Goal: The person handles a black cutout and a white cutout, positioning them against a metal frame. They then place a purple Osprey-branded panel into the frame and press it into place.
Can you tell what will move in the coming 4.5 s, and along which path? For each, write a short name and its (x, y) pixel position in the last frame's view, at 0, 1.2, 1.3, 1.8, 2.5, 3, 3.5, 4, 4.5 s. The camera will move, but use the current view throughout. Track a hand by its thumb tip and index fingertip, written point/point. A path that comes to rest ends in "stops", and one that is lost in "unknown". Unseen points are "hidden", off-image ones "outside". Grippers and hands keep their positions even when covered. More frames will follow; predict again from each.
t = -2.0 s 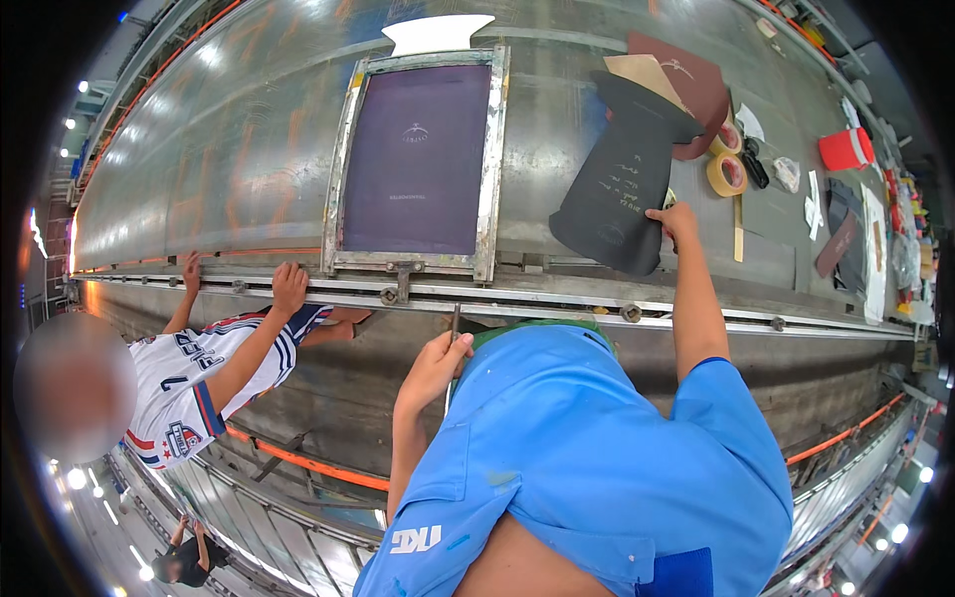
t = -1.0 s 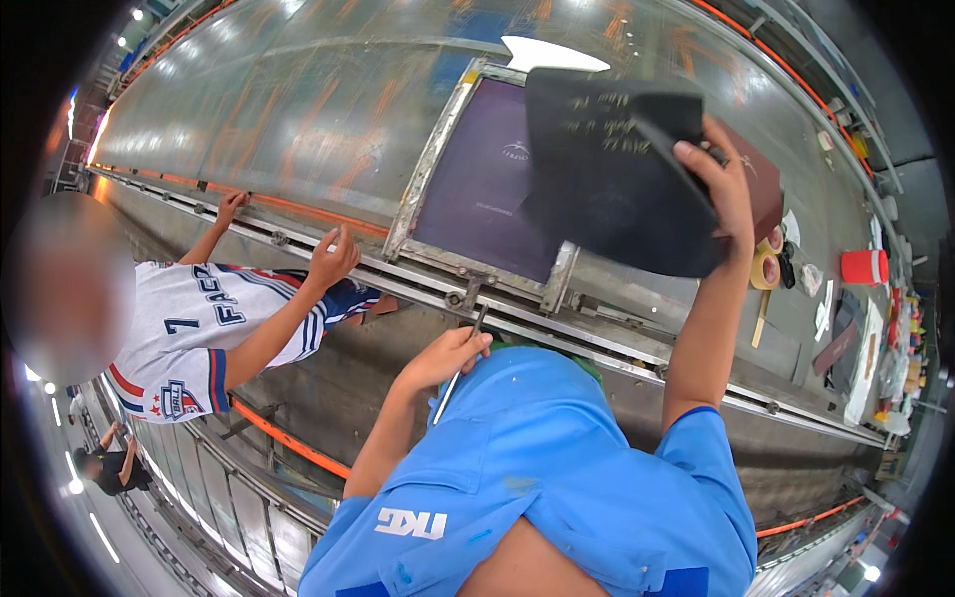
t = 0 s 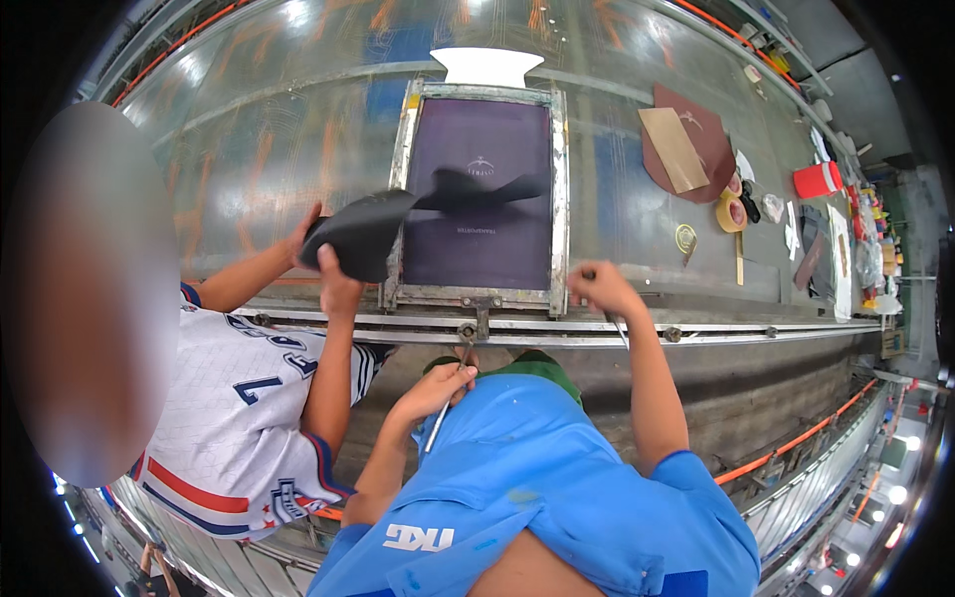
metal T-handle socket wrench: (448, 400) (554, 406) (564, 394) (629, 311) (226, 316) (422, 300) (438, 293) (436, 301) (509, 296)
red-handled screwdriver: (612, 316) (613, 353) (614, 349) (614, 331) (588, 337) (562, 358) (562, 350) (563, 347) (603, 328)
left hand: (473, 367)/(469, 388) (535, 366)/(541, 383) (541, 345)/(548, 363) (589, 269)/(586, 269) (593, 260)/(600, 270) (510, 277)/(518, 301) (505, 273)/(503, 300) (491, 266)/(490, 280) (455, 247)/(455, 254)
right hand: (569, 282)/(570, 286) (607, 370)/(613, 366) (607, 364)/(613, 361) (593, 348)/(587, 325) (565, 330)/(567, 329) (542, 357)/(548, 354) (542, 353)/(549, 348) (546, 351)/(551, 344) (582, 326)/(584, 321)

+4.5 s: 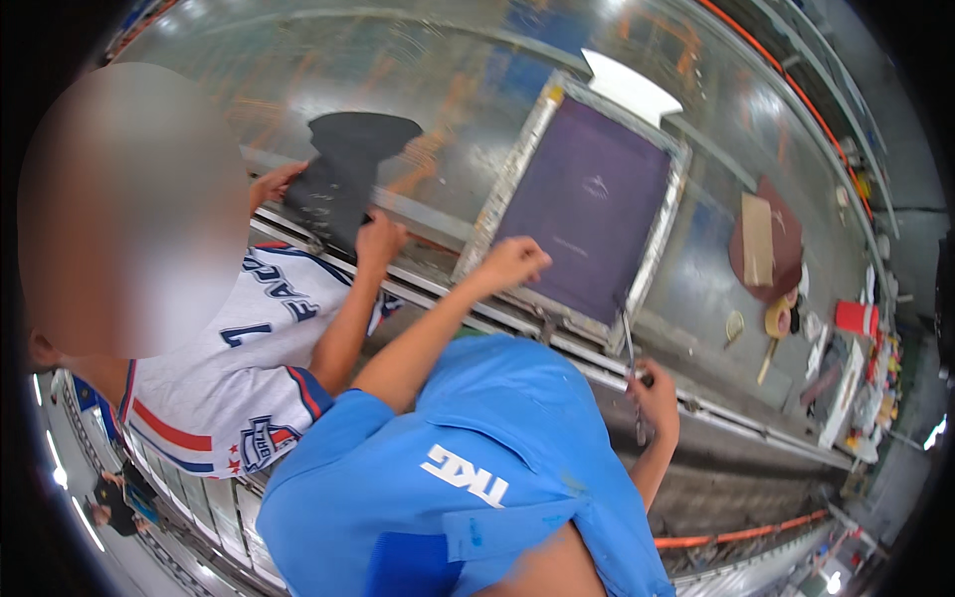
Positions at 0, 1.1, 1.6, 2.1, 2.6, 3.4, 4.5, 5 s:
metal T-handle socket wrench: (631, 358) (697, 261) (706, 284) (706, 284) (706, 284) (706, 284) (751, 323) (687, 369)
red-handled screwdriver: (645, 385) hidden (698, 349) (629, 397) (709, 340) (720, 296) stops
left hand: (548, 257)/(542, 262) (466, 259)/(464, 251) (476, 239)/(471, 230) (530, 287)/(532, 276) (502, 211)/(500, 200) (475, 254)/(475, 237) (536, 285)/(541, 278) (537, 294)/(533, 291)
right hand: (628, 376)/(630, 371) (692, 298)/(698, 298) (705, 290)/(709, 292) (633, 339)/(631, 350) (730, 313)/(729, 307) (705, 298)/(714, 308) (810, 359)/(799, 302) (708, 366)/(683, 395)

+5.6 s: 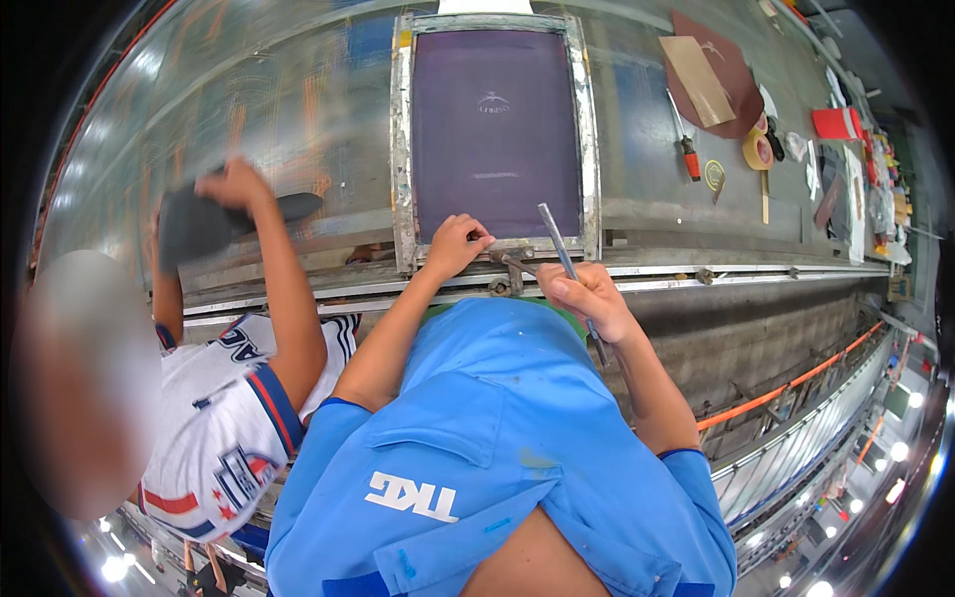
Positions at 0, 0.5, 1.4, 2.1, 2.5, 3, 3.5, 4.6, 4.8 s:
metal T-handle socket wrench: (570, 276) (544, 232) (552, 275) (539, 280) (532, 281) (537, 289) (538, 268) (516, 286) (512, 306)
left hand: (491, 240)/(482, 238) (492, 238)/(484, 235) (508, 239)/(494, 236) (510, 238)/(491, 232) (506, 238)/(491, 231) (505, 239)/(490, 236) (494, 237)/(490, 226) (489, 255)/(493, 234) (487, 259)/(492, 236)
right hand: (552, 282)/(579, 308) (523, 225)/(525, 192) (534, 281)/(540, 234) (524, 244)/(550, 237) (548, 271)/(545, 243) (546, 279)/(564, 252) (548, 278)/(575, 246) (526, 299)/(526, 281) (517, 330)/(537, 316)

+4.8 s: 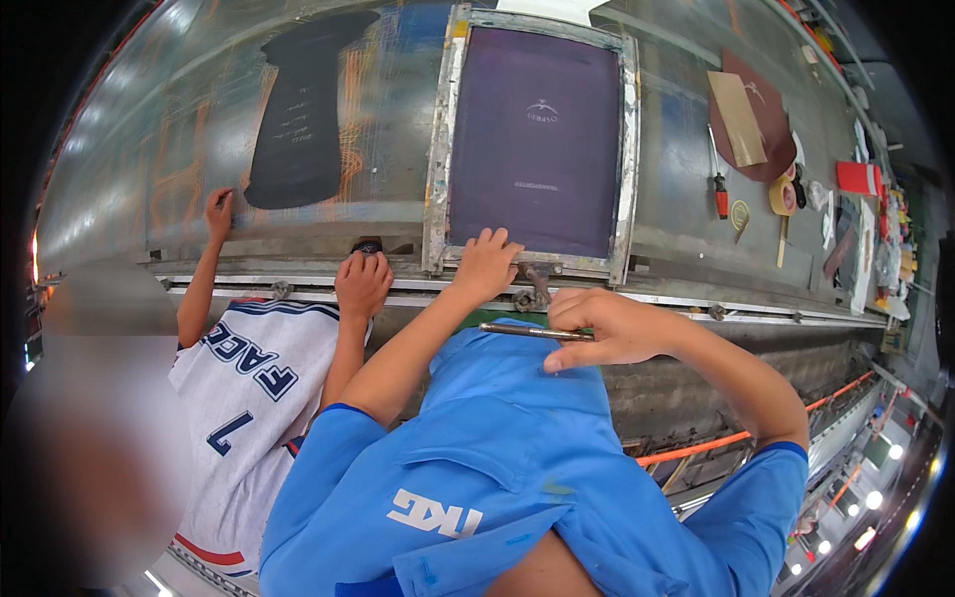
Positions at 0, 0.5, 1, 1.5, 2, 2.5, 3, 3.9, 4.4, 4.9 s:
metal T-handle socket wrench: (549, 331) (557, 333) (554, 328) (655, 332) (714, 270) (692, 242) (715, 239) (697, 222) (636, 292) (588, 336)
left hand: (513, 269)/(521, 247) (513, 274)/(521, 251) (512, 273)/(519, 252) (531, 227)/(528, 206) (568, 184)/(562, 133) unknown
right hand: (555, 359)/(573, 345) (552, 360)/(576, 353) (546, 351)/(568, 344) (702, 367)/(689, 382) (797, 292)/(776, 325) (764, 236)/(754, 273) (806, 245)/(791, 274) (778, 230)/(761, 265) (704, 315)/(687, 353) (590, 384)/(617, 358)

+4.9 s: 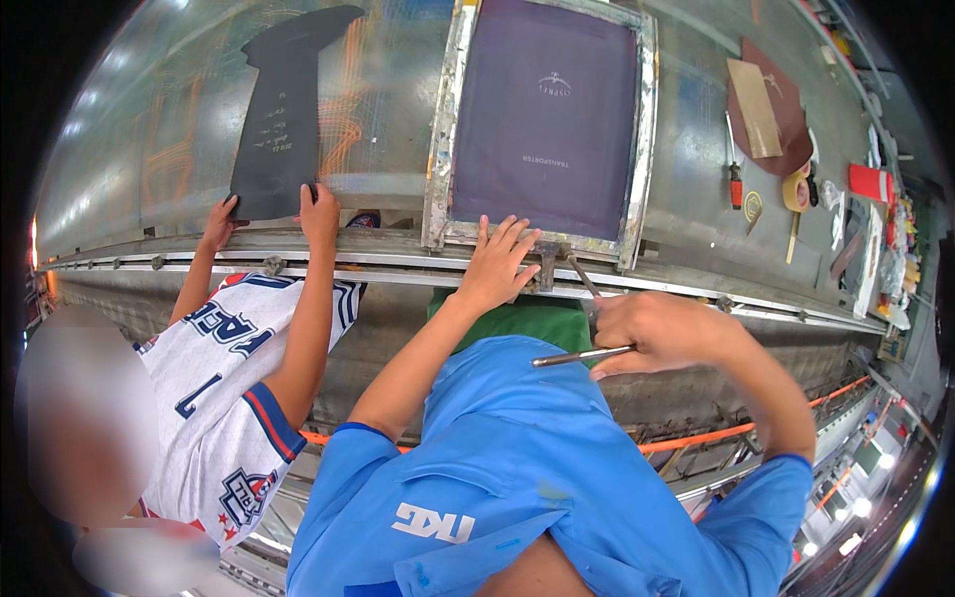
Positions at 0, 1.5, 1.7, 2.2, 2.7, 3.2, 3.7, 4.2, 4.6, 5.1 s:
metal T-handle socket wrench: (597, 321) (637, 292) (625, 279) (632, 261) (613, 261) (645, 268) (668, 284) (639, 278) (645, 255) (649, 285)
left hand: (537, 271)/(535, 231) (529, 289)/(537, 222) (527, 289)/(534, 223) (528, 288)/(536, 222) (537, 287)/(542, 215) stops
right hand: (598, 373)/(627, 347) (644, 290)/(663, 252) (636, 284)/(677, 271) (639, 276)/(662, 266) (630, 290)/(615, 284) (677, 247)/(667, 273) (686, 259)/(688, 231) (657, 279)/(682, 270) (662, 271)/(663, 267) (667, 275)/(653, 280)

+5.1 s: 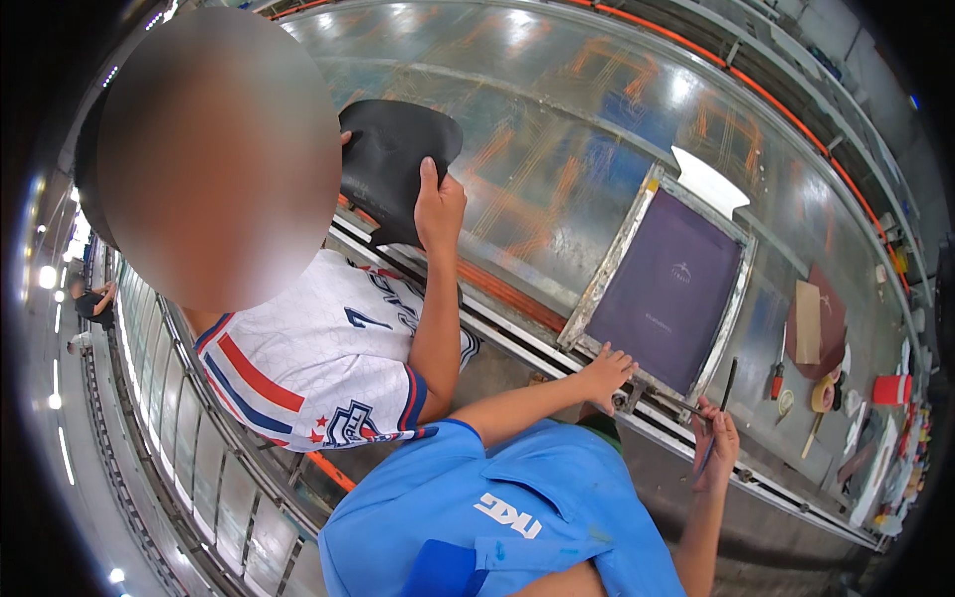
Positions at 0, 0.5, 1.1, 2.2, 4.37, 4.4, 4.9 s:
metal T-handle socket wrench: (709, 419) (717, 421) (708, 414) (707, 397) (763, 472) (766, 471) (770, 489)
metal frame with purple Osprey screen: (668, 293) (668, 293) (668, 293) (668, 293) (734, 358) (739, 362) (769, 391)
left hand: (607, 414)/(635, 363) (604, 415)/(631, 363) (600, 414)/(629, 363) (598, 412)/(625, 370) (696, 394)/(677, 375) (701, 395)/(682, 377) (728, 411)/(714, 387)
right hand: (723, 414)/(712, 417) (725, 409)/(733, 384) (711, 416)/(727, 405) (711, 405)/(722, 418) (755, 497)/(751, 493) (757, 498)/(752, 494) (771, 498)/(762, 499)

